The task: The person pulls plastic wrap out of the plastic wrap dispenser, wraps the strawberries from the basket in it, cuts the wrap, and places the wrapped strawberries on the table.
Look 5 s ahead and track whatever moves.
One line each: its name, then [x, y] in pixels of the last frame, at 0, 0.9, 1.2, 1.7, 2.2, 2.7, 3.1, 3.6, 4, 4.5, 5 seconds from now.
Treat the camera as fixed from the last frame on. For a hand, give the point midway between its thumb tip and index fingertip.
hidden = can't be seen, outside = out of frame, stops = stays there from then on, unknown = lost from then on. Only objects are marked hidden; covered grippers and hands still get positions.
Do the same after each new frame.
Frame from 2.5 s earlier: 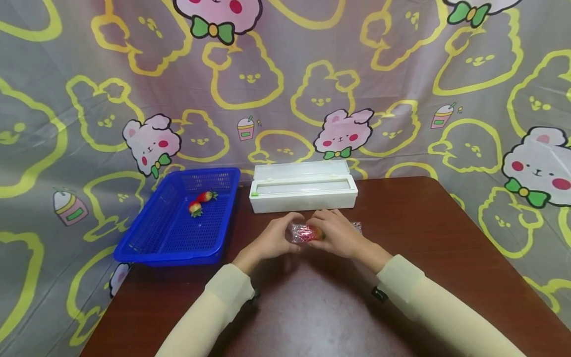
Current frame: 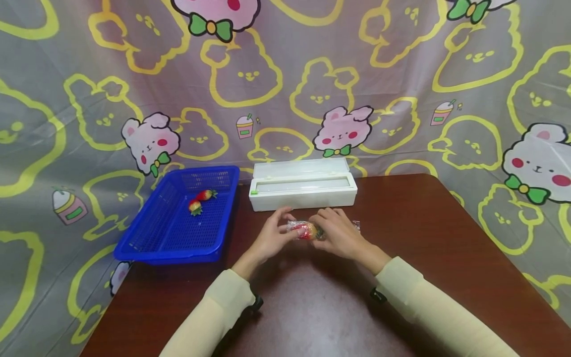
left hand: [297, 219] [301, 231] [295, 226] [301, 231] [304, 230] [306, 232] [306, 229] [305, 235] [307, 232] stops
right hand: [310, 233] [312, 234] [318, 224] [317, 229] [314, 228] [312, 235] [312, 237] [311, 233] [315, 230] [316, 229] [313, 238]

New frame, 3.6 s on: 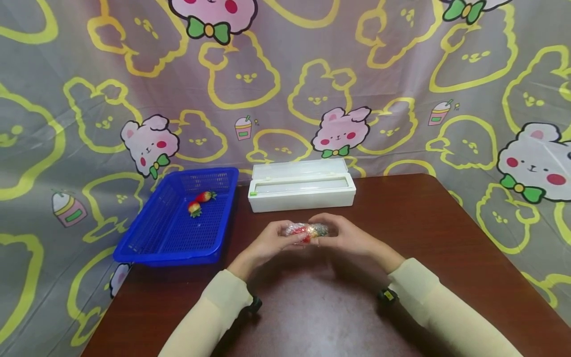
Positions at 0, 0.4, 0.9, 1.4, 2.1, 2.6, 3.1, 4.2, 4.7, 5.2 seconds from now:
strawberry in plastic wrap: [308, 233] [308, 235] [311, 235] [310, 235] [319, 231] [362, 210] [383, 212] [389, 216] stops
green slide cutter of the dispenser: [252, 194] [252, 194] [252, 194] [252, 194] [252, 194] [252, 194] [252, 194] [252, 194] [254, 193] [300, 189]
left hand: [304, 235] [305, 232] [305, 230] [305, 231] [307, 226] [293, 230] [281, 220] [220, 189] [193, 198] [188, 203]
right hand: [310, 233] [313, 231] [315, 230] [311, 238] [320, 235] [365, 217] [387, 217] [281, 198] [249, 208] [291, 203]

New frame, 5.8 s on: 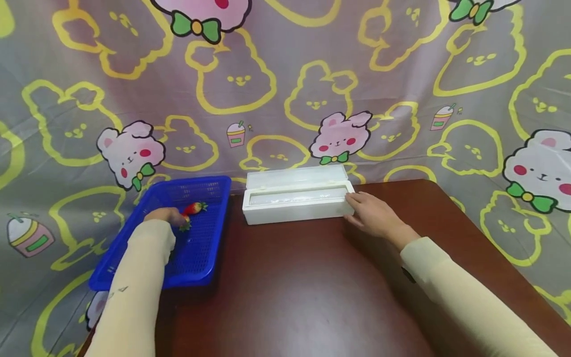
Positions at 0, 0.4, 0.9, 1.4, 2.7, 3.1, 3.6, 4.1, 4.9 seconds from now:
red and yellow strawberry: [183, 223] [184, 223] [183, 225] [191, 201] [319, 301] [320, 301] [321, 312] [319, 316] [317, 320]
left hand: [176, 224] [183, 222] [180, 226] [201, 203] [328, 311] [330, 314] [325, 318] [318, 325] [291, 219]
right hand: [346, 209] [346, 207] [346, 207] [350, 207] [329, 312] [327, 313] [333, 323] [330, 327] [324, 225]

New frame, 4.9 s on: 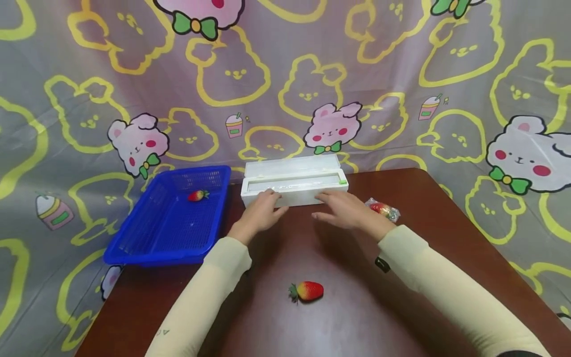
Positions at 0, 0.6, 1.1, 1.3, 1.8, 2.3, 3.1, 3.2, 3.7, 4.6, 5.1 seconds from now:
clear plastic wrap sheet: hidden hidden [295, 183] [293, 183] [294, 182] [295, 182] [294, 178] [293, 177] [293, 176] [292, 186] [293, 197]
left hand: [285, 203] [274, 191] [263, 187] [264, 187] [263, 181] [261, 181] [252, 177] [251, 175] [244, 179] [236, 196] [234, 216]
right hand: [314, 208] [317, 190] [323, 182] [323, 181] [325, 175] [327, 178] [336, 173] [337, 172] [345, 174] [351, 189] [349, 210]

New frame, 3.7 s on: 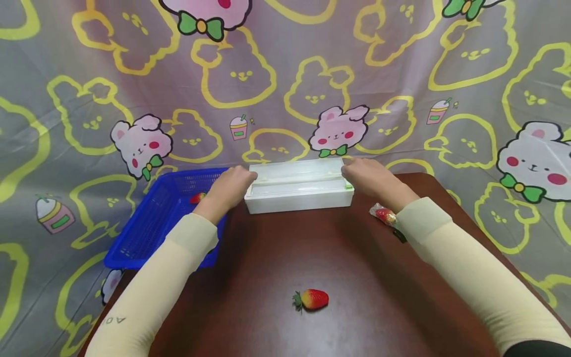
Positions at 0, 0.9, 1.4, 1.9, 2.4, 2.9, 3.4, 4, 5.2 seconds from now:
clear plastic wrap sheet: [299, 180] [298, 190] [300, 202] [301, 218] [301, 233] [303, 244] stops
left hand: [248, 183] [241, 200] [239, 221] [238, 242] [240, 267] [256, 288] [263, 288] [264, 286] [259, 299]
right hand: [352, 178] [358, 194] [356, 217] [367, 237] [377, 265] [368, 282] [361, 278] [358, 272] [365, 289]

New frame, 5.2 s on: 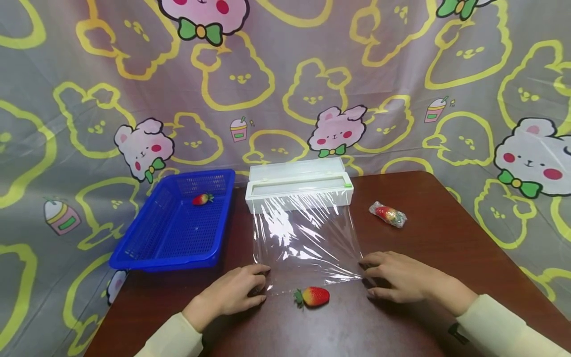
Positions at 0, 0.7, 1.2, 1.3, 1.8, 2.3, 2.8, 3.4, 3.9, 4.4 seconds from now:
left hand: [260, 297] [259, 298] [257, 299] [257, 300] [258, 296] [282, 244] [277, 234] [277, 231] [277, 229] [282, 230]
right hand: [365, 285] [370, 285] [372, 287] [372, 286] [375, 282] [334, 237] [334, 226] [335, 222] [330, 224] [331, 226]

